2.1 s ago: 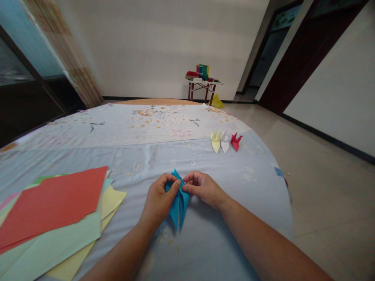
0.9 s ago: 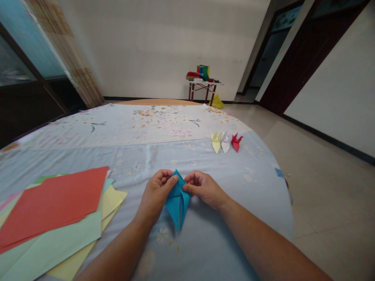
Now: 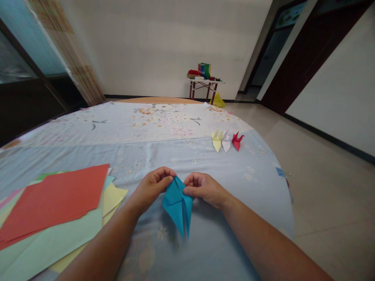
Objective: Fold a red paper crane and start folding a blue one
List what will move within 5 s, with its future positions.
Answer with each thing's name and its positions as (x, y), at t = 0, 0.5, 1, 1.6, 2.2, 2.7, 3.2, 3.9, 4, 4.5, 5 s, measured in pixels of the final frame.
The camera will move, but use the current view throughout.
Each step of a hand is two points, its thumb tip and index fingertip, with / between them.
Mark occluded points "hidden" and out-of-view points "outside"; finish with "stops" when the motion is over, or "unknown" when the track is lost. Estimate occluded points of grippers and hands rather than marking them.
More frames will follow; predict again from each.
blue folded origami paper: (179, 203) (178, 201) (178, 200) (178, 199) (177, 199) (182, 181) (182, 180) (181, 179) (180, 179) (179, 183) (180, 184)
left hand: (176, 177)/(176, 177) (182, 178)/(181, 176) (176, 171)/(180, 172) (183, 178)/(180, 180) (181, 177)/(178, 183) (184, 175)/(184, 176) (190, 187)/(185, 178) (189, 185)/(185, 180) (189, 185)/(185, 180) (188, 186)/(184, 179) (188, 188)/(184, 178)
right hand: (184, 192)/(185, 187) (183, 191)/(186, 187) (183, 190)/(186, 186) (183, 190)/(186, 185) (182, 191)/(185, 187) (189, 175)/(192, 174) (190, 173)/(190, 168) (188, 179)/(189, 176) (188, 178)/(189, 175) (187, 181)/(188, 180) (191, 178)/(191, 166)

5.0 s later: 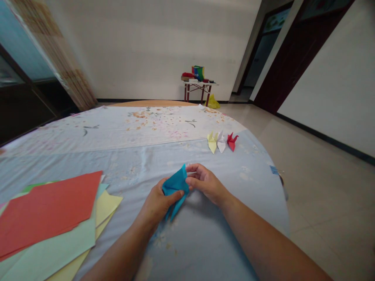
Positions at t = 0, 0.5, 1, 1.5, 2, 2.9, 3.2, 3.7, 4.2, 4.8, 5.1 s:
blue folded origami paper: (176, 188) (180, 192) (181, 192) (182, 194) (185, 199) (176, 187) (182, 183) (182, 180) (180, 185) stops
left hand: (184, 192)/(180, 181) (186, 196)/(182, 184) (187, 196)/(184, 186) (189, 199)/(186, 190) (193, 204)/(187, 198) (185, 189)/(181, 183) (173, 175)/(187, 178) (179, 182)/(174, 177) (177, 182)/(176, 182) stops
right hand: (187, 182)/(186, 170) (186, 184)/(188, 184) (187, 182)/(189, 184) (189, 181)/(190, 180) (192, 177)/(193, 178) (183, 184)/(185, 181) (187, 176)/(190, 178) (189, 176)/(191, 177) (186, 182)/(188, 182) stops

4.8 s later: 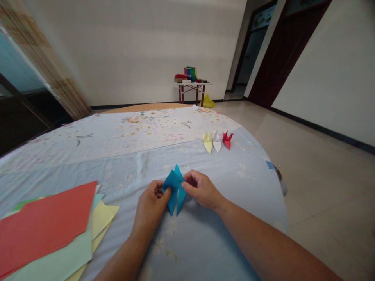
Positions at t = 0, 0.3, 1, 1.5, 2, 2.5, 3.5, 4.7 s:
blue folded origami paper: (175, 187) (175, 189) (176, 187) (178, 185) (178, 186) (177, 189) (181, 193) (181, 194)
left hand: (173, 188)/(170, 186) (171, 188)/(171, 189) (171, 188)/(168, 191) (166, 184)/(169, 188) (180, 188)/(180, 186) (180, 190)/(179, 189) (184, 192)/(179, 187) (180, 189)/(178, 192)
right hand: (182, 185)/(184, 185) (181, 187)/(183, 187) (180, 185)/(184, 185) (185, 179)/(187, 180) (182, 182)/(185, 182) (182, 185)/(182, 174) (185, 184)/(179, 182) (180, 189)/(179, 185)

